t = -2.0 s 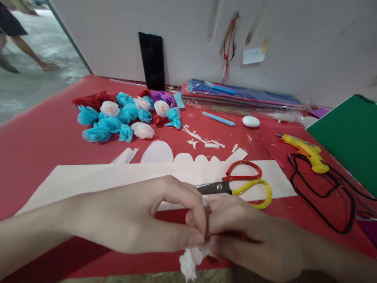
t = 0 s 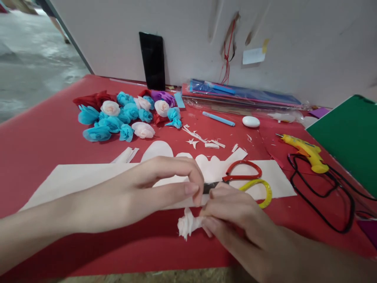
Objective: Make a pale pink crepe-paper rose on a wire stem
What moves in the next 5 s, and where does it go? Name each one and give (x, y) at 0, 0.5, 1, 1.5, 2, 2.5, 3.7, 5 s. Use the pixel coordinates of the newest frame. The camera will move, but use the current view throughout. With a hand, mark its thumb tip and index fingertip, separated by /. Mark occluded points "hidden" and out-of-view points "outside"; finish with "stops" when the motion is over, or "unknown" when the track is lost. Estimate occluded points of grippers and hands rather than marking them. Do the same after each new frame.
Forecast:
pale pink paper rose on a wire stem: (188, 225) (194, 234) (214, 246) (211, 244) (211, 250) (212, 262) (190, 257) (221, 240)
left hand: (204, 186)/(197, 208) (204, 204)/(200, 237) (209, 219)/(212, 234) (216, 226)/(210, 243) (221, 221)/(209, 248) (220, 227)/(209, 253) (204, 217)/(197, 252) (218, 209)/(229, 224)
right hand: (207, 224)/(229, 250) (218, 228)/(211, 241) (218, 221)/(213, 243) (210, 219)/(201, 238) (210, 222)/(206, 237) (212, 223)/(209, 246) (204, 227)/(211, 272) (213, 214)/(209, 239)

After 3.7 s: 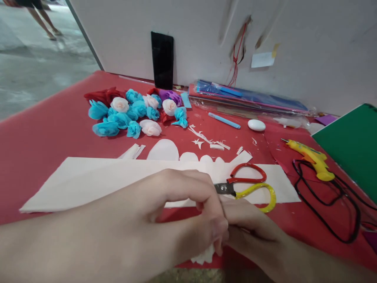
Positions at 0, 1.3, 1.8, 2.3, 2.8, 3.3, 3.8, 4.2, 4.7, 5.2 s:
pale pink paper rose on a wire stem: (204, 254) (234, 240) (231, 238) (223, 234) (230, 230) (234, 224) (221, 195) (215, 189) (215, 192) (224, 184)
left hand: (216, 216)/(211, 250) (233, 209)/(245, 224) (233, 219)/(241, 224) (222, 205)/(244, 218) (225, 193)/(239, 207) (218, 191)/(237, 201) (228, 206)/(227, 173) (223, 199)/(221, 174) (223, 199)/(210, 179) (231, 198)/(218, 175)
right hand: (218, 226)/(221, 270) (225, 214)/(219, 239) (220, 210)/(209, 232) (211, 213)/(203, 236) (212, 213)/(222, 234) (215, 211)/(223, 227) (222, 193)/(220, 220) (214, 194)/(221, 226) (230, 198)/(225, 223) (215, 198)/(224, 227)

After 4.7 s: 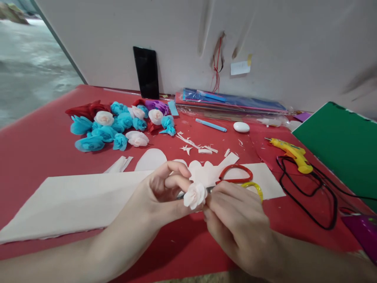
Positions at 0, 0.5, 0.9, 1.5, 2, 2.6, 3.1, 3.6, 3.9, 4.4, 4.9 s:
pale pink paper rose on a wire stem: (195, 197) (201, 188) (205, 218) (212, 210) (212, 215) (216, 221) (218, 217) (215, 224) (215, 223) (214, 228) (210, 234)
left hand: (201, 203)/(188, 185) (206, 201)/(196, 180) (207, 229)/(185, 196) (187, 192)/(196, 198) (200, 197)/(195, 214) (192, 193)/(203, 195) (167, 217)/(229, 191) (166, 215)/(228, 211) (170, 212)/(222, 203) (177, 199)/(214, 199) (196, 193)/(209, 221)
right hand: (209, 201)/(208, 226) (194, 203)/(203, 230) (206, 223)/(201, 241) (214, 215)/(201, 222) (214, 214)/(203, 224) (210, 214)/(199, 220) (213, 213)/(205, 229) (212, 217)/(204, 228) (210, 216)/(201, 224) (207, 219)/(199, 225) (209, 221)/(198, 224)

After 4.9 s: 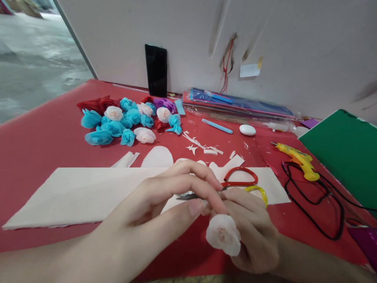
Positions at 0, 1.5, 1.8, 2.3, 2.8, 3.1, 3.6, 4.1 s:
pale pink paper rose on a wire stem: (223, 234) (222, 225) (235, 189) (228, 204) (225, 214) (236, 209) (220, 201) (216, 200)
left hand: (213, 192)/(224, 222) (213, 187)/(223, 202) (209, 191)/(214, 213) (209, 187)/(216, 209) (208, 190)/(206, 217) (207, 193)/(211, 198) (219, 205)/(222, 224) (226, 212)/(222, 238)
right hand: (221, 221)/(208, 224) (216, 218)/(208, 229) (222, 198)/(209, 217) (219, 207)/(212, 223) (218, 205)/(209, 219) (227, 202)/(216, 218) (216, 201)/(218, 245) (214, 207)/(222, 241)

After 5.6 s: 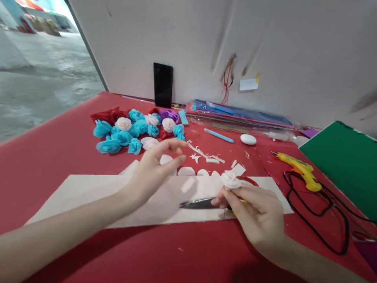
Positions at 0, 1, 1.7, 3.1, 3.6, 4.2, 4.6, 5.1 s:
pale pink paper rose on a wire stem: (230, 182) (218, 171) (220, 169) (221, 169) (220, 168) (231, 192) (231, 222) (239, 212)
pale pink crepe-paper petal: (186, 171) (186, 171) (186, 171) (186, 171) (192, 160) (206, 182) (215, 196) (218, 189)
left hand: (183, 154)/(186, 147) (185, 172)/(185, 163) (186, 167)/(184, 169) (186, 171)/(188, 164) (193, 154)/(192, 149) (202, 165)/(209, 171) (207, 181)/(217, 174) (216, 182)/(217, 191)
right hand: (223, 193)/(218, 210) (216, 178)/(214, 192) (218, 177)/(217, 192) (218, 177)/(216, 191) (219, 177)/(216, 191) (228, 189)/(216, 200) (226, 209)/(223, 225) (237, 207)/(222, 224)

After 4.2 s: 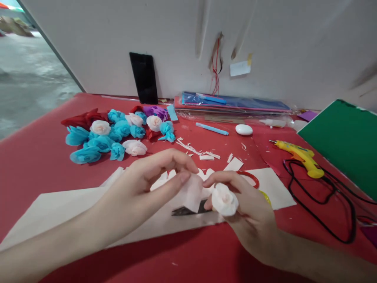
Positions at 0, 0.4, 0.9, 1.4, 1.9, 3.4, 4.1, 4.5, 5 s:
pale pink paper rose on a wire stem: (224, 200) (225, 241) (232, 232) (215, 233) (221, 243) (215, 226) (211, 235) (210, 246) (207, 236)
pale pink crepe-paper petal: (191, 193) (202, 212) (205, 202) (206, 202) (209, 205) (206, 206) (206, 205) (204, 211) (203, 206)
left hand: (186, 171)/(195, 177) (190, 193)/(202, 184) (203, 192)/(203, 206) (206, 203)/(217, 218) (205, 198)/(216, 212) (196, 191)/(197, 225) (209, 222)/(213, 227) (211, 234)/(221, 245) (208, 230)/(216, 226)
right hand: (219, 199)/(206, 211) (217, 226)/(215, 244) (228, 230)/(214, 245) (220, 225)/(217, 240) (223, 235)/(210, 235) (216, 216)/(223, 240) (207, 224)/(215, 229) (209, 230)/(220, 239) (205, 236)/(208, 239)

